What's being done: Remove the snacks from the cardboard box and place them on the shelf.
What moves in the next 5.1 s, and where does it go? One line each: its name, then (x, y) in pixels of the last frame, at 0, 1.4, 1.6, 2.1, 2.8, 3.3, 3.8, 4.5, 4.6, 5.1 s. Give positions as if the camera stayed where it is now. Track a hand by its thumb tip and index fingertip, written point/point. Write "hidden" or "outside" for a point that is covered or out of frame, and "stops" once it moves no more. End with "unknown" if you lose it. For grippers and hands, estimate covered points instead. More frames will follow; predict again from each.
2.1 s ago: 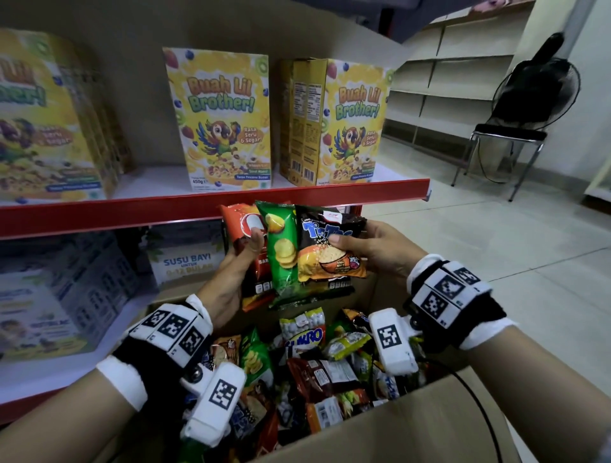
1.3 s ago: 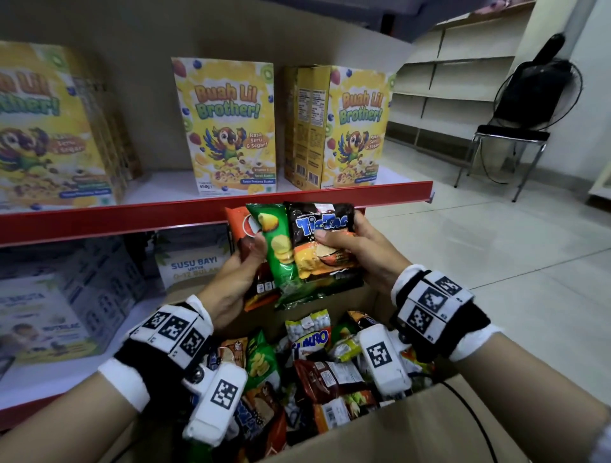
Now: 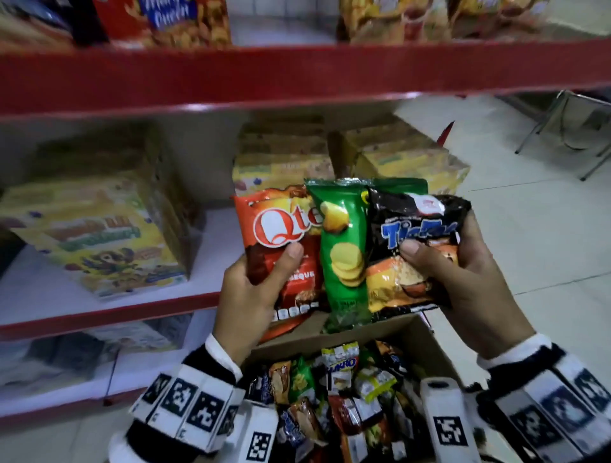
green Lite chip bag: (348, 253) hidden hidden hidden hidden hidden outside stops
black TicTac snack packet: (413, 251) hidden hidden hidden hidden hidden hidden hidden hidden outside

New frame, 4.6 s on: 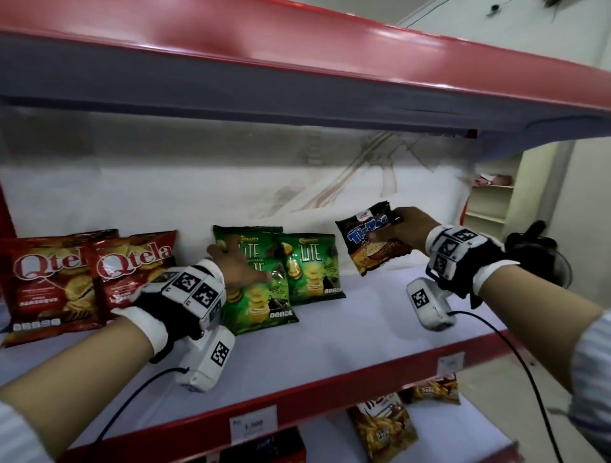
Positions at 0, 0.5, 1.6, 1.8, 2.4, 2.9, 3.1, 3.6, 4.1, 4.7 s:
black TicTac snack packet: (373, 238) (395, 239) (374, 261) (374, 261) (374, 261) (374, 261) (374, 261) hidden hidden hidden
left hand: (271, 274)/(227, 237) (267, 282)/(225, 246) (299, 243)/(281, 230) (324, 246)/(327, 246) (412, 352)/(412, 346) outside outside outside outside outside
right hand: (369, 238)/(375, 229) (398, 237)/(403, 227) (396, 226)/(398, 224) (411, 225)/(409, 225) (441, 350)/(448, 350) outside outside outside outside outside

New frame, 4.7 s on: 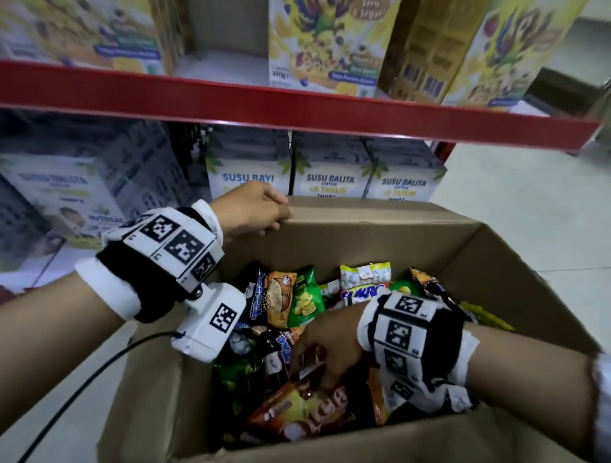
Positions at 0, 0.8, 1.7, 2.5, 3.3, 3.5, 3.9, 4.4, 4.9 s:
red Qtela chip bag: (305, 409) (354, 196) (307, 178) (298, 178) (309, 160) (296, 141) (303, 127) (281, 170) (274, 167)
red Qtela chip bag: (378, 396) (378, 396) (380, 344) (433, 124) (392, 155) (396, 156) (410, 154) (348, 195) (334, 191)
left hand: (294, 206)/(291, 201) (346, 206)/(340, 182) (313, 185)/(295, 169) (305, 169)/(299, 166) (358, 204)/(328, 169) (349, 206)/(297, 146) (313, 158)/(311, 126) (333, 217)/(305, 151) (322, 215)/(299, 152)
right hand: (320, 381)/(293, 365) (383, 190)/(363, 179) (377, 315)/(366, 301) (534, 69)/(518, 68) (448, 139)/(468, 82) (444, 122)/(454, 70) (429, 176)/(424, 114) (396, 266)/(381, 240) (426, 311)/(425, 275)

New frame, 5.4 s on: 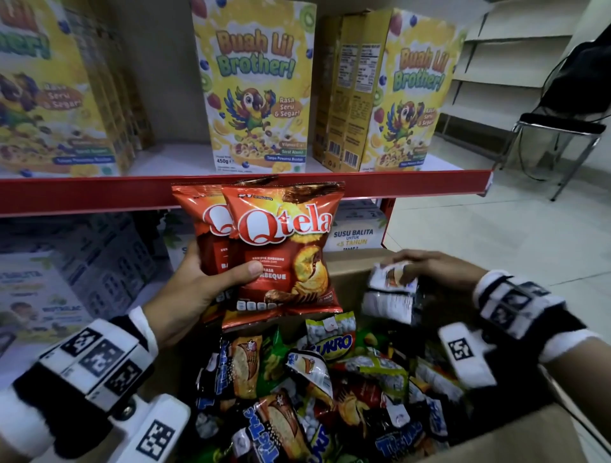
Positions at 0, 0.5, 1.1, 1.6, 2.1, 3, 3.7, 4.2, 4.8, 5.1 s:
red Qtela chip bag: (210, 243) (214, 235) (200, 226) (189, 207) (204, 214) (198, 206) (221, 164) (215, 81) outside hidden
red Qtela chip bag: (282, 253) (289, 244) (270, 233) (264, 216) (281, 226) (265, 217) (305, 183) (279, 98) outside hidden
black TicTac snack packet: (391, 294) (379, 173) (326, 189) (341, 176) (354, 193) (338, 181) (369, 145) (340, 75) outside hidden
left hand: (259, 276)/(236, 223) (273, 257)/(222, 211) (264, 247)/(213, 207) (250, 229)/(202, 184) (267, 237)/(214, 193) (268, 235)/(209, 186) (244, 174)/(222, 136) (244, 87)/(205, 63) outside unknown
right hand: (399, 274)/(380, 262) (372, 194)/(369, 170) (329, 214)/(353, 151) (376, 210)/(355, 138) (371, 167)/(352, 162) (348, 190)/(331, 175) (373, 156)/(344, 148) (339, 91)/(323, 103) outside unknown

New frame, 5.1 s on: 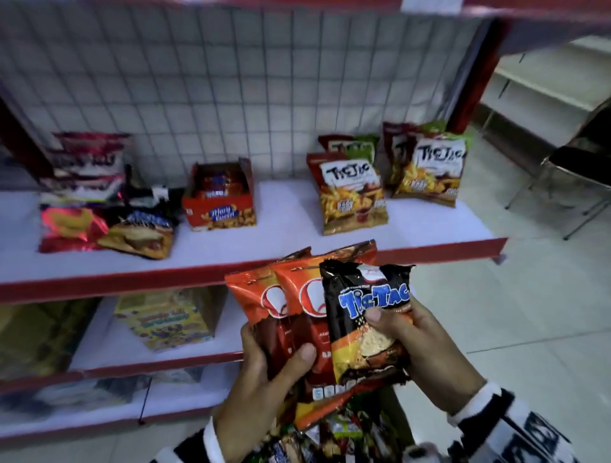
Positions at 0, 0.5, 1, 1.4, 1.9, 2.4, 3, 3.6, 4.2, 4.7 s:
red Qtela chip bag: (265, 315) outside hidden outside outside outside hidden outside outside outside
red Qtela chip bag: (313, 334) outside hidden outside outside outside hidden outside outside outside
black TicTac snack packet: (368, 320) outside hidden hidden outside outside stops

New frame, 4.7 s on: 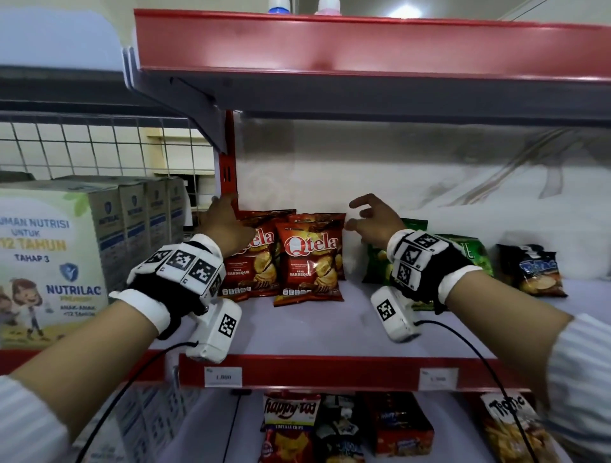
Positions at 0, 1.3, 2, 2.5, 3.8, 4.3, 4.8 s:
left hand: (254, 229)/(234, 197) (600, 459)/outside outside outside outside outside outside
right hand: (344, 222)/(350, 204) outside outside outside outside outside outside

